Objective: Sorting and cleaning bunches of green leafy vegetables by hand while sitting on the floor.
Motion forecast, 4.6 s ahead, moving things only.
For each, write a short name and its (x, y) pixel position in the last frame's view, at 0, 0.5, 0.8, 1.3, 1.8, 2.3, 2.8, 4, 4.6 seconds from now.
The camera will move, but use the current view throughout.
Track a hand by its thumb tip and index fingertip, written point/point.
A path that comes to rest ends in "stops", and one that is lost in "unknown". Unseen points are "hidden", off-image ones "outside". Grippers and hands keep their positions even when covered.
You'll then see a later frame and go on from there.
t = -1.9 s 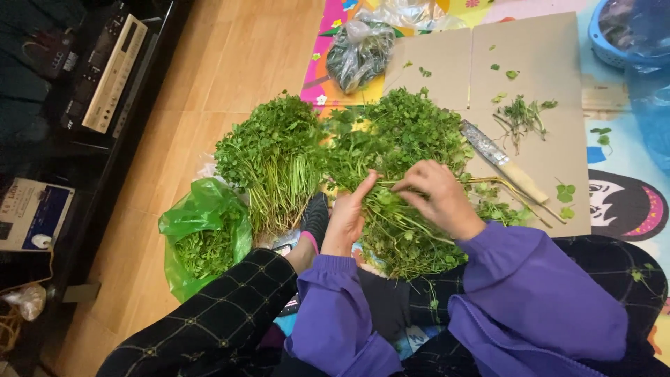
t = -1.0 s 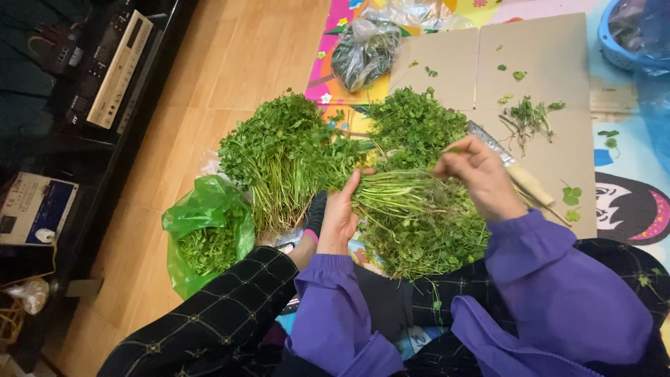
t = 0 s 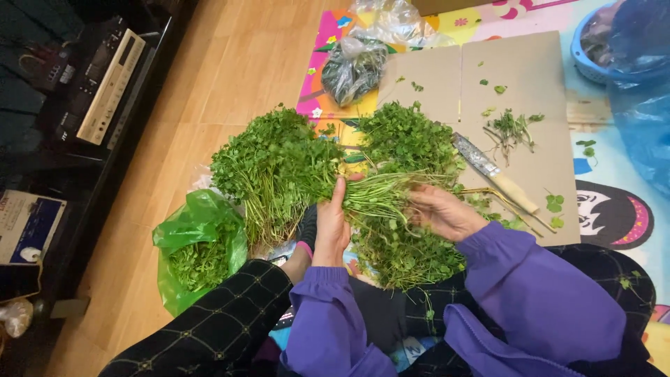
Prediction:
bunch of leafy green herbs with long stems: (340, 183) (326, 183) (317, 180) (347, 180) (324, 180) (345, 173) (320, 177) (323, 182) (334, 177)
left hand: (340, 177)/(354, 175) (323, 174)/(334, 171) (311, 178)/(324, 173) (343, 174)/(357, 174) (315, 175)/(325, 174) (351, 171)/(368, 175) (318, 174)/(336, 170) (318, 177)/(337, 172) (334, 163)/(353, 186)
right hand: (411, 193)/(412, 194) (432, 183)/(423, 178) (430, 183)/(421, 177) (396, 214)/(417, 142) (449, 165)/(442, 165) (410, 183)/(416, 174) (446, 167)/(446, 160) (430, 177)/(434, 166) (422, 183)/(423, 174)

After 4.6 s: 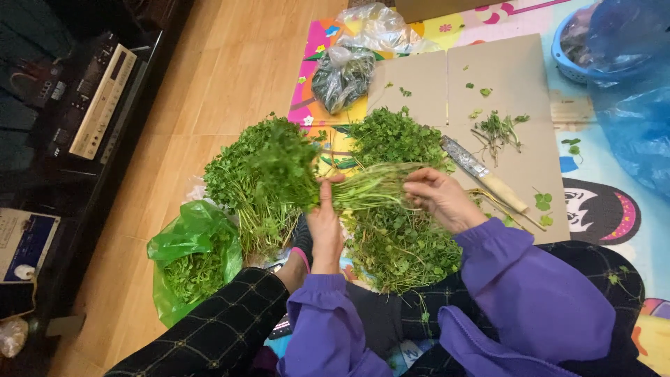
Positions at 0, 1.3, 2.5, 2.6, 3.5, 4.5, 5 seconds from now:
bunch of leafy green herbs with long stems: (322, 183) (331, 180) (370, 177) (371, 174) (377, 185) (388, 178) (413, 157)
left hand: (321, 169)/(341, 191) (334, 200)/(344, 203) (372, 171)/(354, 187) (367, 164)/(356, 184) (369, 191)/(346, 185) (378, 200)/(353, 179) (447, 262)/(452, 225)
right hand: (408, 186)/(409, 177) (415, 166)/(406, 164) (392, 218)/(392, 191) (390, 218)/(393, 194) (379, 221)/(376, 213) (391, 199)/(390, 200) (411, 176)/(410, 176)

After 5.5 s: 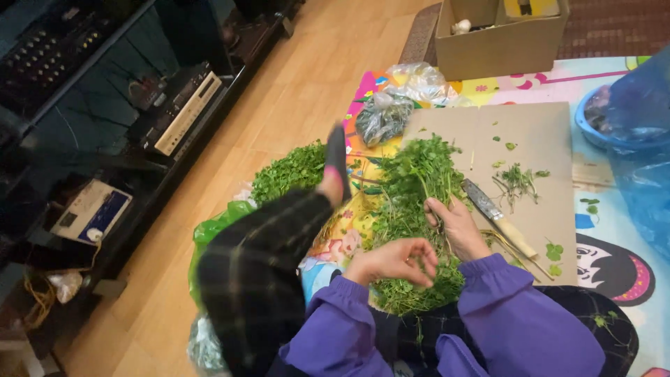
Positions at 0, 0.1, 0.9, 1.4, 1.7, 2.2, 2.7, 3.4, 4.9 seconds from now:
bunch of leafy green herbs with long stems: (432, 183) (437, 183) (428, 213) (376, 215) (387, 222) (401, 226) (376, 225) (374, 218) (398, 229)
left hand: (430, 288)/(434, 265) (416, 302)/(423, 282) (415, 240)/(429, 224) (369, 221)/(382, 234) (363, 226)/(369, 251) (393, 220)/(398, 241) (382, 214)/(384, 238) (372, 214)/(390, 227) (408, 238)/(405, 235)
right hand: (431, 201)/(432, 204) (435, 202)/(433, 209) (439, 237)/(432, 240) (406, 249)/(400, 228) (428, 257)/(425, 265) (423, 260)/(428, 241) (453, 252)/(460, 237) (430, 258)/(435, 241) (418, 239)/(426, 232)

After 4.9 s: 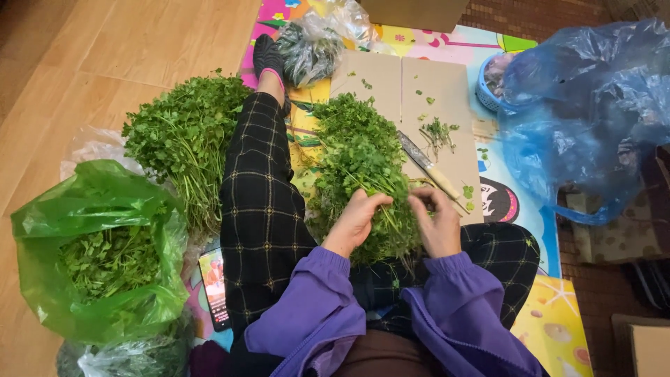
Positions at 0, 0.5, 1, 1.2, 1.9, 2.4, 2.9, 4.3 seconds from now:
bunch of leafy green herbs with long stems: (375, 188) (376, 189) (377, 189) (376, 188) (372, 186) (372, 187) (365, 184) (363, 177)
left hand: (392, 198)/(379, 195) (393, 193)/(375, 188) (388, 196)/(362, 191) (390, 192)/(363, 189) (385, 186)/(366, 186) (390, 191)/(368, 192) (386, 186)/(366, 190) (379, 176)/(365, 180)
right hand: (409, 200)/(415, 192) (398, 202)/(413, 184) (424, 187)/(428, 182) (418, 189)/(428, 176) (411, 204)/(414, 198) (413, 213)/(411, 209) (415, 219)/(416, 211) (391, 212)/(393, 209)

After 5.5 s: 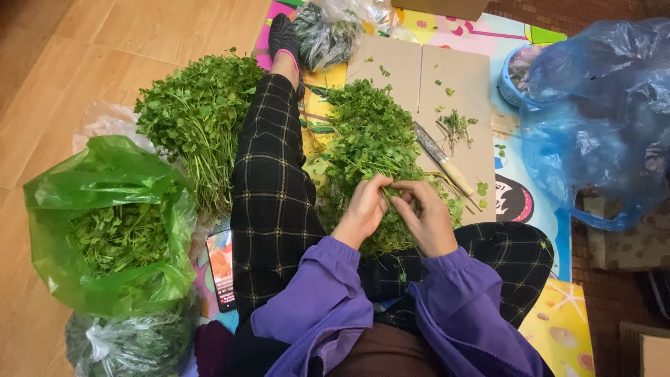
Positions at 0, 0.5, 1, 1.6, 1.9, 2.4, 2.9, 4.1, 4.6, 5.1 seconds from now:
bunch of leafy green herbs with long stems: (382, 170) (379, 170) (375, 168) (372, 168) (373, 167) (378, 168) (374, 165) stops
left hand: (387, 180)/(390, 184) (382, 175)/(386, 179) (390, 171)/(361, 175) (389, 157)/(361, 171) (389, 164)/(362, 175) (392, 170)/(389, 169) (372, 171)/(368, 177) (389, 165)/(352, 171) (382, 160)/(351, 168) (389, 167)/(360, 167)
right hand: (393, 199)/(395, 188) (425, 204)/(424, 202) (398, 221)/(399, 217) (386, 206)/(392, 184) (394, 199)/(396, 195) (394, 222)/(398, 201) (393, 218)/(394, 208) (393, 204)/(394, 199) (445, 240)/(446, 234) (407, 209)/(408, 203)

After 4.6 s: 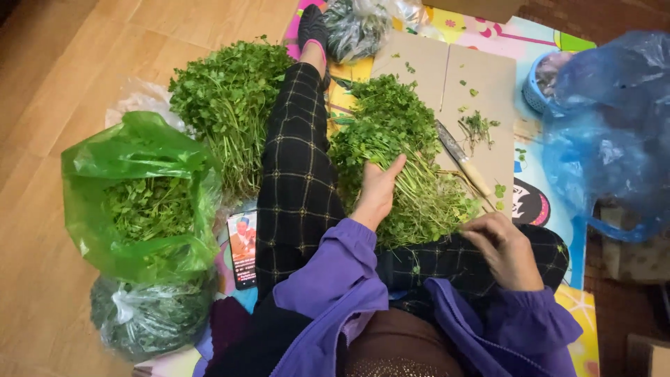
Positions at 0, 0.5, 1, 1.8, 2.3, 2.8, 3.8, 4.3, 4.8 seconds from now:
bunch of leafy green herbs with long stems: (389, 162) (392, 161) (390, 160) (400, 163) (402, 161) (411, 162) (408, 167) (409, 167) (390, 146)
left hand: (404, 153)/(372, 159) (411, 160)/(380, 159) (407, 161)/(384, 154) (425, 186)/(415, 164) (418, 190)/(409, 168) (413, 188)/(411, 174) (412, 163)/(429, 158) (414, 162)/(430, 156) (393, 147)/(407, 149)
right hand: (464, 236)/(464, 231) (426, 203)/(428, 197) (479, 229)/(477, 223) (449, 185)/(451, 178) (461, 180)/(459, 172) (413, 203)/(448, 182) (464, 240)/(466, 195) (471, 201)/(475, 178) (465, 230)/(474, 235)

